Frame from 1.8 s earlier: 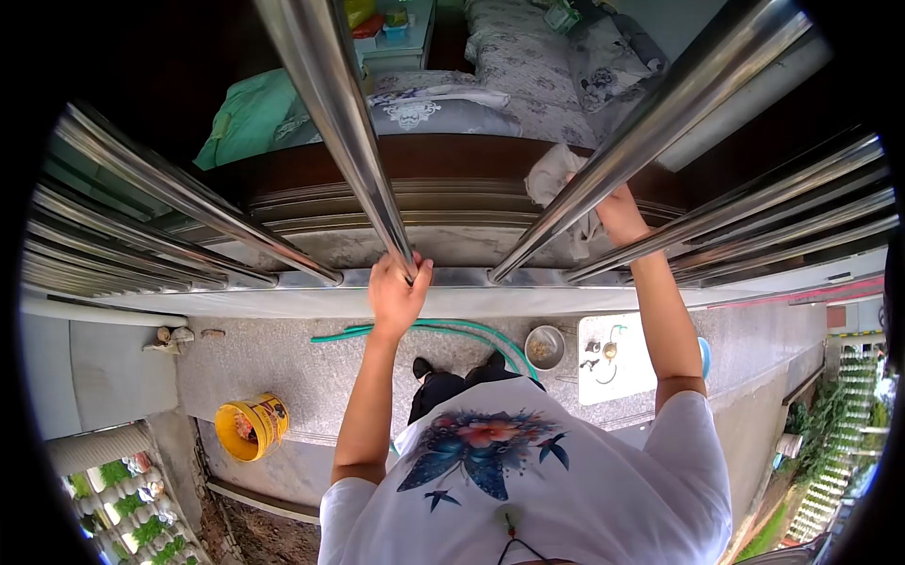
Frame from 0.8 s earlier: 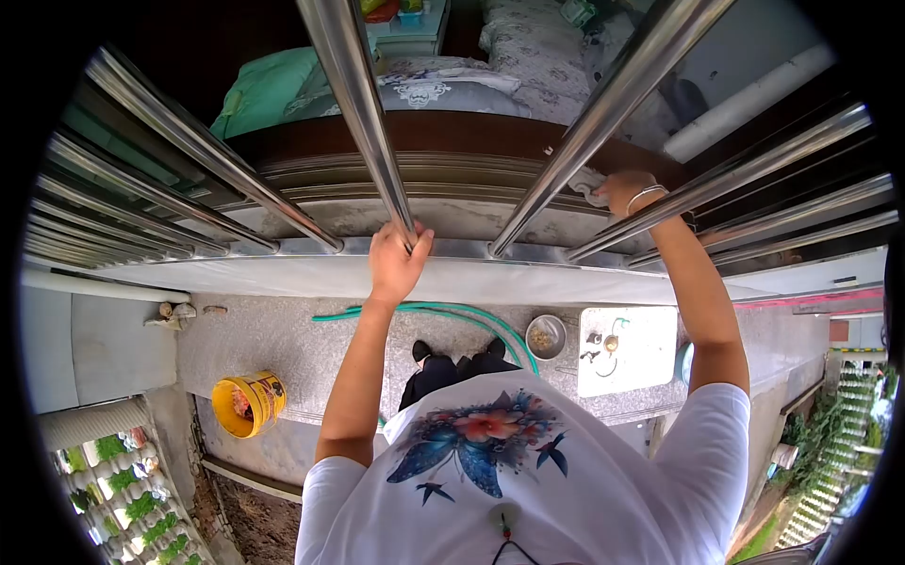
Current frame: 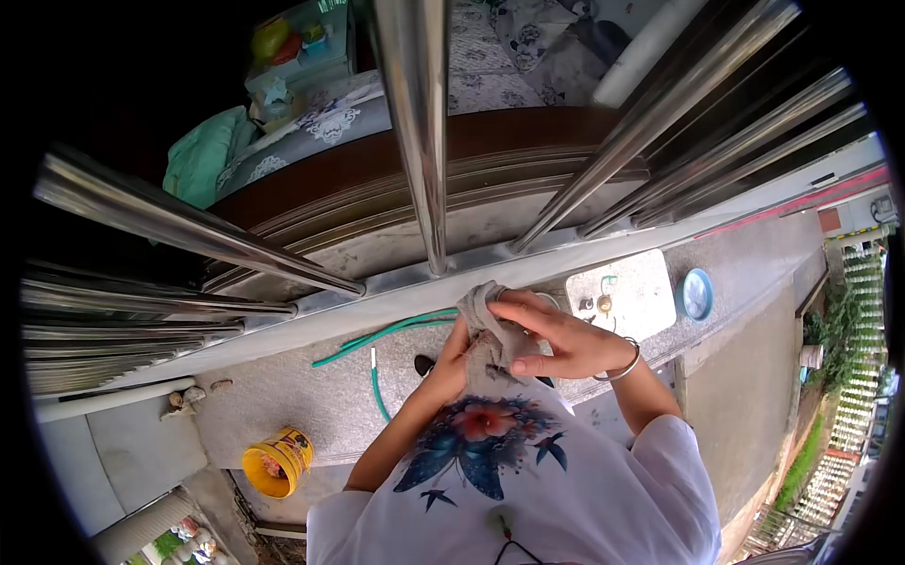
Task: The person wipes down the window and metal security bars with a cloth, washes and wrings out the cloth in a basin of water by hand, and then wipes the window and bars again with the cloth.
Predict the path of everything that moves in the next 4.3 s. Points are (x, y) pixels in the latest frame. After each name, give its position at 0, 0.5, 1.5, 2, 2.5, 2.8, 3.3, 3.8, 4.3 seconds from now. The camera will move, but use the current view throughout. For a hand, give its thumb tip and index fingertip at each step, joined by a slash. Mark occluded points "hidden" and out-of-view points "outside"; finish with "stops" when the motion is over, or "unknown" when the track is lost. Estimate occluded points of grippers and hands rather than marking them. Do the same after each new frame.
gray cleaning cloth: (493, 329) (480, 192) (577, 154) (603, 148) (543, 169) (470, 263) (558, 159) (643, 178) (586, 188)
left hand: (484, 328)/(484, 304) (467, 192)/(460, 171) (573, 134)/(574, 126) (616, 162)/(635, 157) (544, 162)/(548, 161) (483, 224)/(473, 217) (503, 176)/(505, 173) (490, 236)/(496, 226) (494, 233)/(493, 227)
right hand: (525, 329)/(517, 293) (632, 214)/(633, 215) (594, 214)/(601, 216) (594, 217)/(598, 221) (592, 217)/(595, 221) (599, 207)/(596, 211) (579, 168)/(570, 151) (610, 149)/(614, 147) (595, 191)/(599, 175)

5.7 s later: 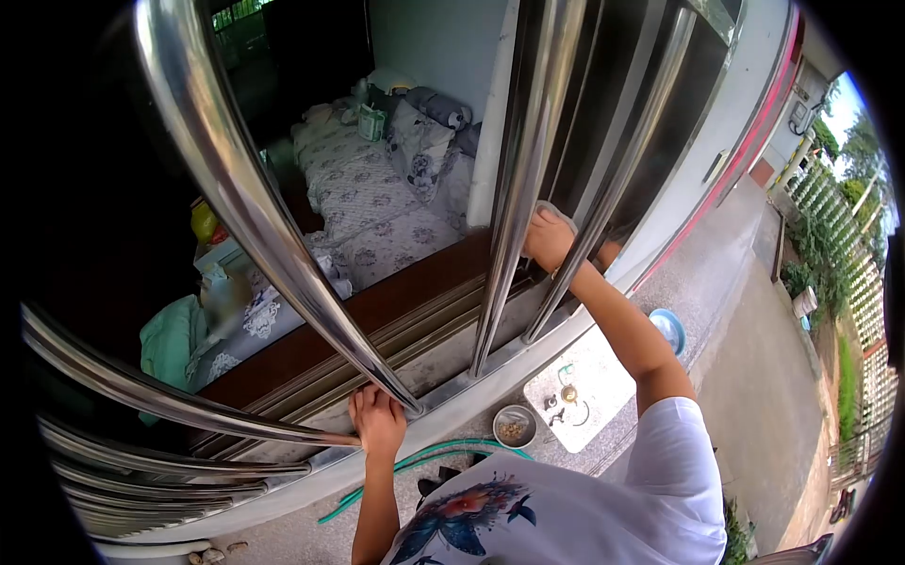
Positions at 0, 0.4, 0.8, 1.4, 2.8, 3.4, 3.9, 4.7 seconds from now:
gray cleaning cloth: (556, 216) (553, 222) (550, 229) (545, 242) (543, 332) (561, 370) (499, 379) (445, 397)
left hand: (393, 403)/(389, 393) (392, 401)/(388, 394) (393, 404)/(390, 398) (393, 400)/(394, 399) (392, 401)/(392, 396) (392, 398)/(391, 394) (394, 404)/(394, 395) (356, 485)/(363, 482)

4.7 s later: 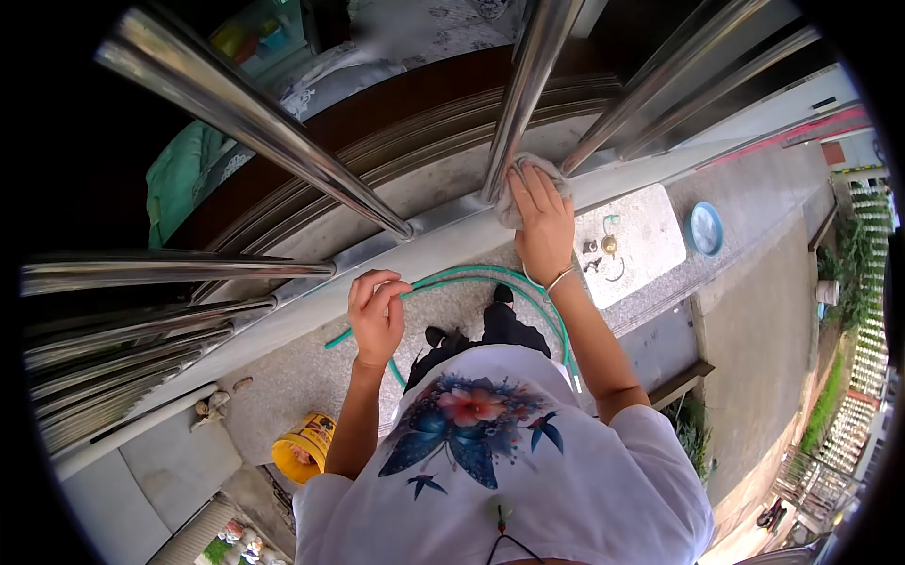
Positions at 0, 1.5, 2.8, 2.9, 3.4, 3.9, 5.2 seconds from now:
gray cleaning cloth: (526, 191) (294, 200) (401, 136) (408, 146) (335, 123) (328, 158) (447, 221)
left hand: (394, 292)/(404, 289) (282, 223)/(279, 206) (374, 156)/(377, 129) (387, 166)/(391, 142) (331, 134)/(325, 115) (323, 179)/(315, 154) (323, 308)/(323, 295)
right hand: (532, 219)/(517, 176) (472, 211)/(471, 212) (495, 166)/(495, 163) (495, 165)/(495, 162) (487, 161)/(491, 160) (487, 156)/(493, 161) (437, 206)/(433, 179)

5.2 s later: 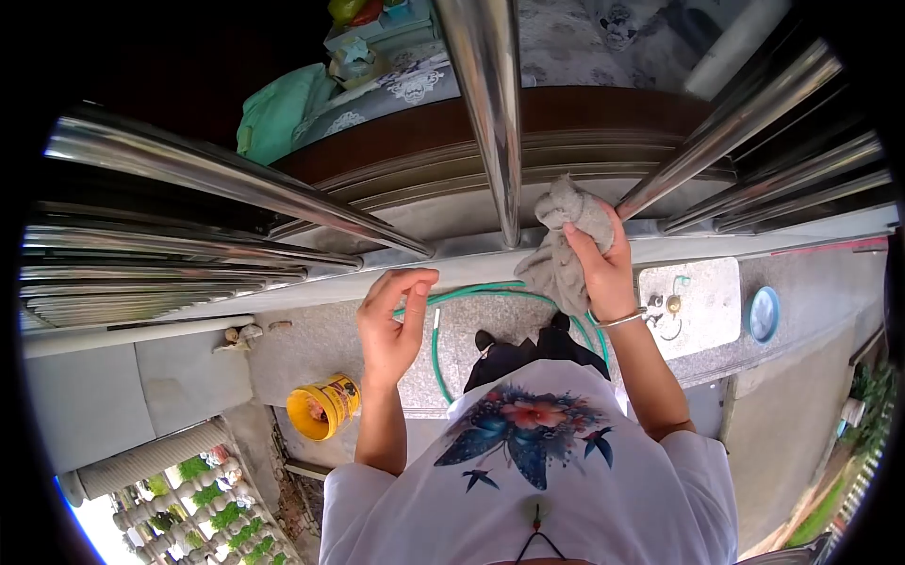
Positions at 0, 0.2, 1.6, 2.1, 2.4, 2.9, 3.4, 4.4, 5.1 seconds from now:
gray cleaning cloth: (564, 244) (491, 159) (628, 155) (436, 324) (342, 302) (323, 228) (335, 227) (320, 240) (409, 216)
left hand: (429, 288)/(431, 276) (384, 295)/(391, 288) (309, 246)/(296, 250) (447, 346)/(430, 300) (325, 293)/(318, 274) (292, 219)/(291, 223) (327, 216)/(322, 220) (309, 241)/(320, 232) (402, 213)/(390, 199)
right hand: (561, 229)/(560, 202) (510, 182)/(503, 152) (581, 167)/(578, 151) (439, 313)/(440, 288) (510, 259)/(509, 256) (513, 209)/(521, 205) (517, 206)/(525, 207) stops

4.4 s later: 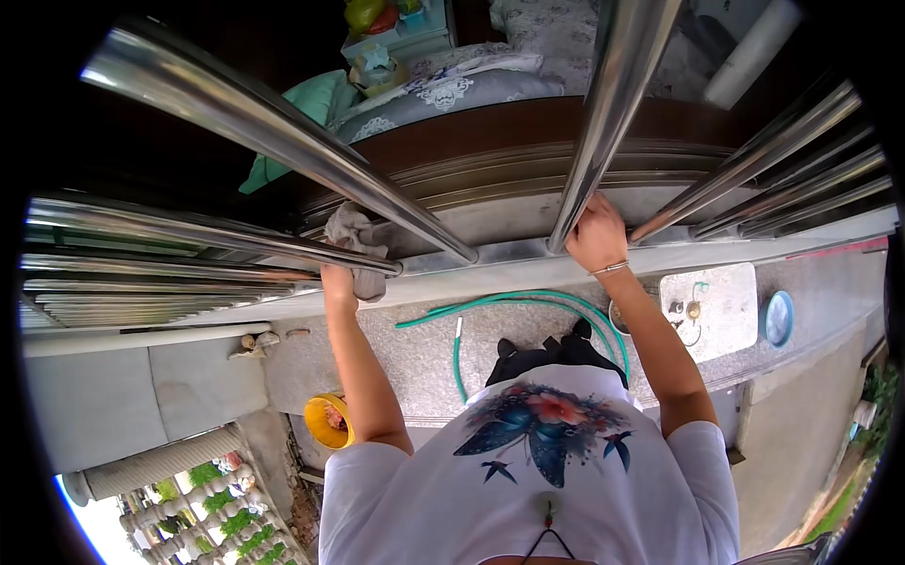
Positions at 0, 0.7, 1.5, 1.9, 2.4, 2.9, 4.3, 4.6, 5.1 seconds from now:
gray cleaning cloth: (355, 244) (450, 221) (463, 218) (493, 316) (565, 205) (577, 225) (646, 186) (605, 185) (598, 185)
left hand: (344, 245)/(355, 236) (444, 218)/(431, 203) (456, 221)/(455, 211) (495, 330)/(487, 300) (459, 205)/(428, 194) (444, 204)/(425, 214) (449, 207)/(430, 208) (444, 205)/(421, 208) (442, 206)/(425, 214)
right hand: (566, 212)/(573, 218) (565, 214)/(571, 217) (568, 216)/(574, 219) (564, 305)/(556, 286) (574, 211)/(580, 184) (572, 185)/(570, 177) (646, 159)/(647, 150) (592, 166)/(584, 145) (571, 180)/(578, 156)

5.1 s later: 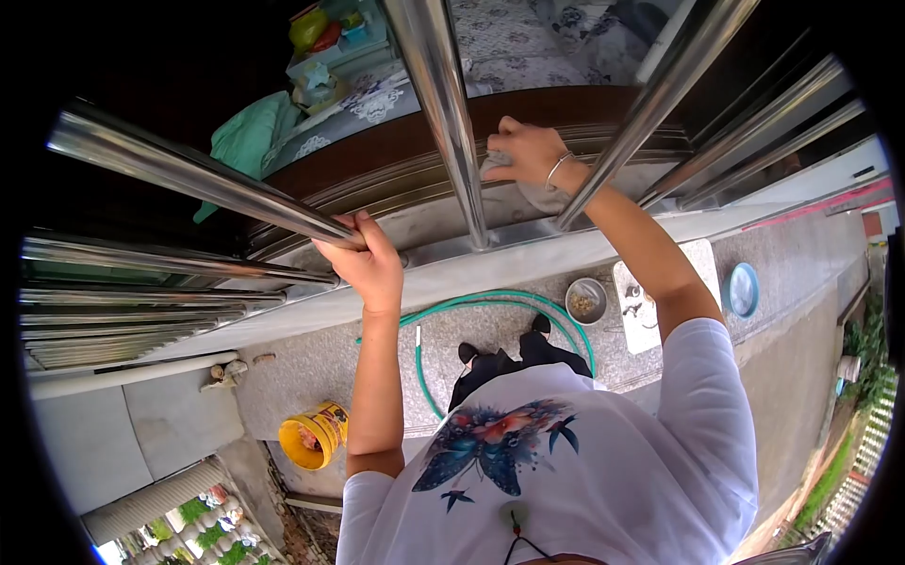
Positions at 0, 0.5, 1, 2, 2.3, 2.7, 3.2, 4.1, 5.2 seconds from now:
gray cleaning cloth: (520, 177) (536, 172) (649, 158) (624, 164) hidden hidden hidden (646, 146) (657, 187)
left hand: (360, 215)/(345, 224) (364, 215)/(346, 220) (365, 215)/(348, 220) (363, 213)/(347, 223) (362, 216)/(342, 222) (360, 215)/(351, 228) (358, 215)/(352, 233) (360, 215)/(349, 228) (357, 252)/(337, 243)
right hand: (492, 175)/(499, 151) (521, 169)/(522, 150) (608, 159)/(608, 144) (627, 157)/(619, 146) (652, 140)/(651, 138) (675, 139)/(684, 138) (674, 144)/(678, 136) (643, 134)/(643, 120) (664, 146)/(661, 140)

